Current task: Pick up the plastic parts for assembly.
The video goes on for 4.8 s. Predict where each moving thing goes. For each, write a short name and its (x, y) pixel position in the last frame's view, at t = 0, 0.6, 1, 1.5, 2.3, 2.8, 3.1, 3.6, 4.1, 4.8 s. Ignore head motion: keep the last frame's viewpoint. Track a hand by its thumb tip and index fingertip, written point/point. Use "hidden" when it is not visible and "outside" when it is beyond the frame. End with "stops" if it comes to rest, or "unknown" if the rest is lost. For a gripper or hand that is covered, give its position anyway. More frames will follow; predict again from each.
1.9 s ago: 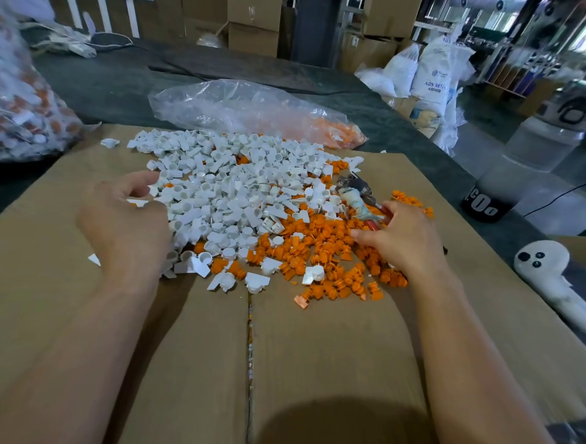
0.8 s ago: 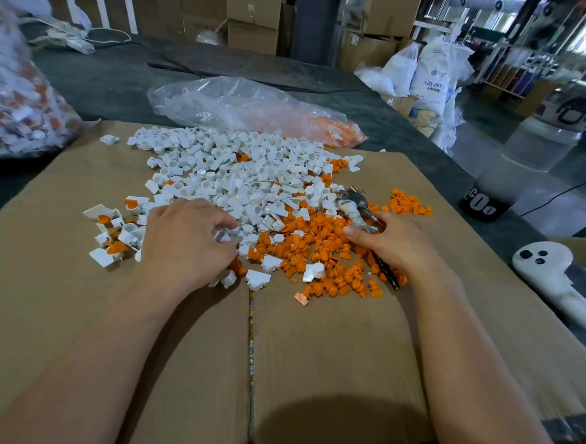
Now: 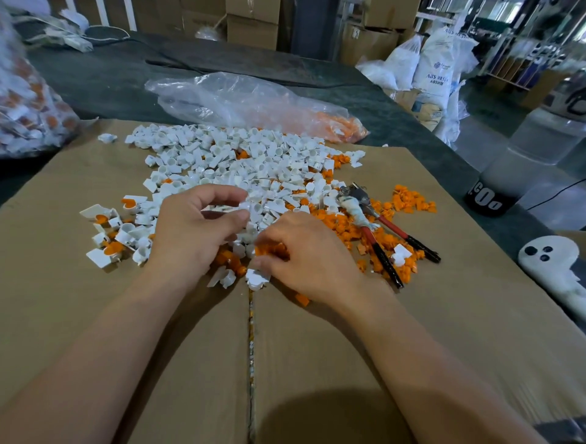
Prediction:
small white plastic housing: (241, 210) (259, 218) (267, 221) (268, 230) (268, 218) (265, 214) (262, 216) (256, 217) (260, 224) (258, 227)
small orange plastic insert: (263, 249) (281, 216) (272, 214) (274, 223) (277, 219) (274, 218) (271, 223) (268, 223) (271, 230) (270, 232)
left hand: (247, 207)/(250, 189) (252, 210)/(264, 202) (258, 215)/(269, 211) (263, 217)/(273, 215) (265, 226)/(278, 207) (265, 226)/(273, 216) (269, 228)/(268, 219) (264, 226)/(262, 226) (271, 240)/(263, 232) (267, 239)/(264, 235)
right hand: (245, 254)/(254, 236) (282, 208)/(276, 210) (271, 214)/(272, 212) (274, 222)/(271, 227) (271, 223)/(277, 227) (270, 227)/(270, 200) (268, 232)/(269, 204) (268, 237)/(264, 194) (269, 239)/(263, 214) (273, 230)/(262, 226)

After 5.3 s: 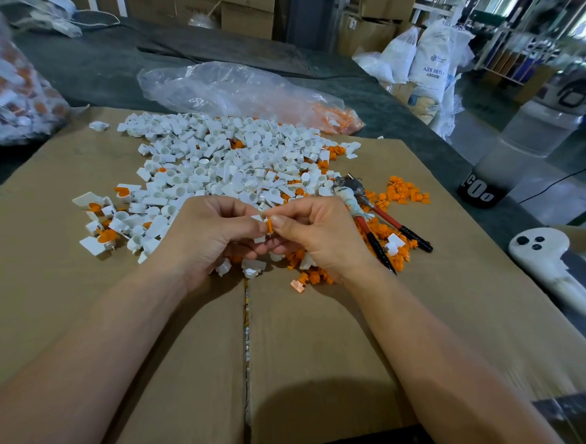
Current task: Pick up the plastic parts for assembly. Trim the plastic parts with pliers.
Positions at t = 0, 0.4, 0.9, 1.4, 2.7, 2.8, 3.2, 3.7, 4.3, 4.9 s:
red-handled pliers with cloth wrap: (365, 211) (365, 211) (365, 211) (364, 212) (340, 188) (317, 197) (288, 207) (293, 214) (286, 216) (288, 217)
small white plastic housing: (259, 220) (256, 212) (255, 212) (251, 206) (224, 183) (220, 180) (211, 174) (215, 175) (210, 179) (214, 180)
small orange plastic insert: (269, 225) (268, 220) (268, 219) (263, 213) (236, 183) (232, 179) (223, 171) (228, 174) (221, 177) (225, 179)
left hand: (265, 231)/(262, 227) (265, 222)/(266, 222) (264, 221)/(263, 218) (260, 218)/(259, 216) (236, 186)/(229, 184) (233, 181)/(224, 180) (223, 174)/(216, 173) (233, 175)/(223, 173) (221, 179)/(216, 179) (225, 182)/(219, 182)
right hand: (270, 223)/(260, 217) (272, 216)/(260, 208) (273, 216)/(259, 206) (359, 192)/(365, 183) (341, 206)/(325, 172) (318, 214)/(306, 175) (291, 226)/(280, 183) (292, 227)/(278, 195) (277, 227)/(275, 212) (278, 228)/(282, 218)

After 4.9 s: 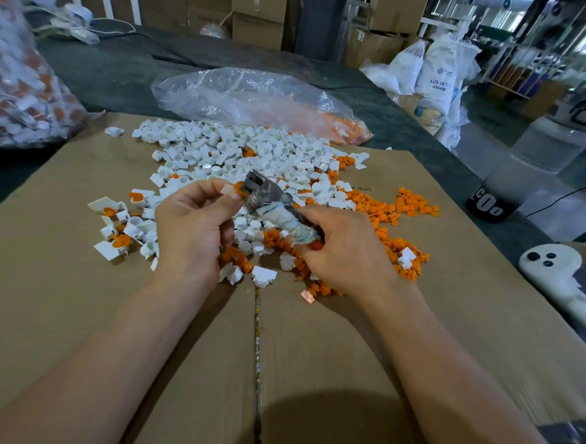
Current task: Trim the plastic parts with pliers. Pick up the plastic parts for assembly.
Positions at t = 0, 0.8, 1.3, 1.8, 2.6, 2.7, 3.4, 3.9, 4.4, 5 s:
red-handled pliers with cloth wrap: (302, 229) (380, 208) (388, 221) (384, 225) (390, 227) stops
small white plastic housing: hidden hidden hidden hidden hidden hidden (252, 221) (261, 219) (267, 220) (268, 221)
left hand: (239, 192)/(235, 192) (186, 191)/(200, 183) (174, 213)/(191, 191) (230, 226)/(234, 220) (264, 206)/(257, 209) (267, 208)/(257, 210) (255, 214)/(261, 212) (258, 230)/(265, 209) (263, 229)/(270, 211) (269, 228)/(280, 210)
right hand: (290, 238)/(293, 229) (356, 221)/(383, 195) (360, 231)/(392, 206) (354, 232)/(388, 209) (307, 210)/(308, 198) (280, 223)/(278, 214) (268, 238)/(263, 230) (286, 216)/(279, 214) (285, 214)/(283, 200) (284, 220)/(284, 228)

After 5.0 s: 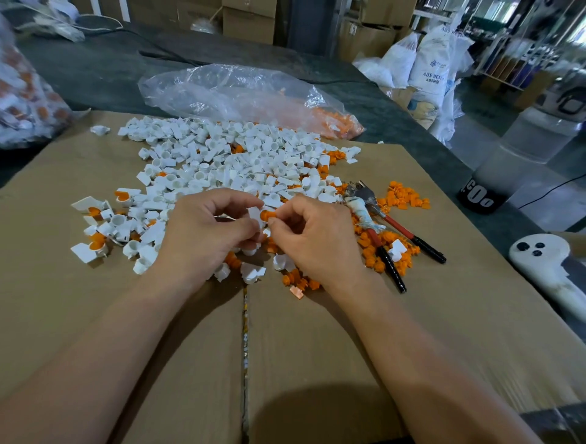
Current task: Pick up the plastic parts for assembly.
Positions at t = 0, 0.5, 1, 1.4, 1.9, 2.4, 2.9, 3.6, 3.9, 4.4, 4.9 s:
small white plastic housing: (255, 216) (262, 217) (258, 213) (258, 214) (257, 217) (250, 210) (253, 214) (254, 213) (252, 212) (249, 210) (247, 207)
left hand: (257, 223)/(267, 205) (262, 223)/(275, 204) (257, 218)/(271, 202) (272, 220)/(270, 202) (265, 230)/(265, 225) (259, 223)/(251, 219) (265, 227)/(259, 225) (263, 226)/(258, 224) (263, 224)/(258, 222) (260, 223)/(252, 218) (258, 218)/(251, 215)
right hand: (271, 215)/(272, 223) (269, 220)/(273, 229) (260, 229)/(259, 199) (261, 231)/(256, 205) (258, 236)/(255, 212) (268, 236)/(265, 197) (259, 235)/(255, 202) (256, 240)/(256, 202) (255, 240)/(259, 202) (285, 206)/(290, 184) (342, 228)/(373, 222)

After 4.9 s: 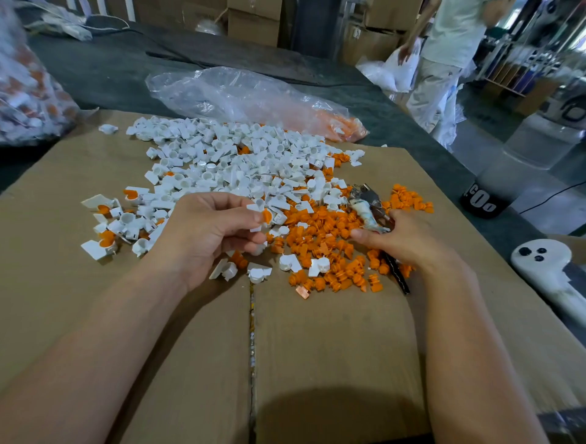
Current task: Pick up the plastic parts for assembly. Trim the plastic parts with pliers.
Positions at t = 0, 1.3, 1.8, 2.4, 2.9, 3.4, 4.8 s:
red-handled pliers with cloth wrap: (378, 222) (316, 213) (307, 220) (307, 226) (301, 227) (297, 227) (399, 214)
small white plastic housing: (255, 209) (228, 185) (230, 183) (233, 185) (230, 187) (226, 189) hidden
small orange plastic insert: (266, 216) (241, 185) (244, 182) (246, 185) (244, 188) (239, 188) hidden
left hand: (265, 220)/(258, 216) (240, 188)/(233, 186) (243, 185)/(235, 185) (246, 189)/(239, 188) (242, 190)/(237, 190) (239, 190)/(234, 192) (143, 208)/(162, 164)
right hand: (347, 231)/(377, 225) (313, 227)/(300, 196) (297, 234)/(291, 196) (304, 239)/(296, 224) (296, 239)/(289, 228) (294, 240)/(288, 231) (369, 219)/(400, 196)

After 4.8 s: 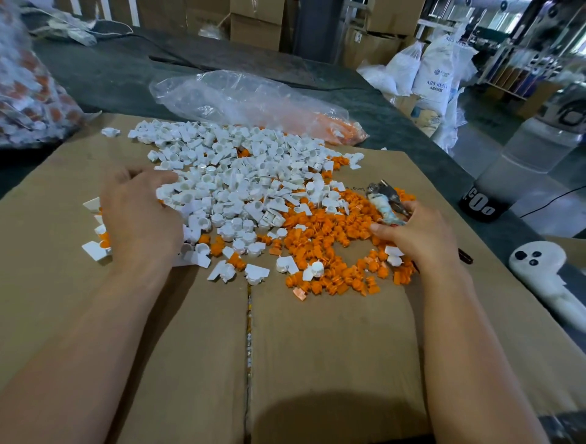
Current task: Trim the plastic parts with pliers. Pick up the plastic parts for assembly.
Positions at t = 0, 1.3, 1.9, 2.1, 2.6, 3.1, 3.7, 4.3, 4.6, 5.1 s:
small white plastic housing: hidden hidden (247, 202) (249, 202) (254, 204) (257, 210) (258, 209) (265, 215) stops
left hand: (144, 209)/(164, 167) (241, 205)/(246, 187) (246, 203)/(253, 192) (240, 200)/(240, 177) (252, 209)/(259, 194) (257, 214)/(258, 203) (258, 215)/(258, 197) (266, 228)/(275, 202) (269, 231)/(274, 206) (273, 237)/(266, 206)
right hand: (368, 222)/(399, 198) (374, 218)/(384, 207) (366, 219)/(390, 201) (369, 207)/(390, 188) (266, 227)/(263, 214) (267, 236)/(266, 225) (291, 210)/(268, 193) (280, 210)/(275, 204) (277, 215)/(268, 210) (272, 215)/(270, 205)

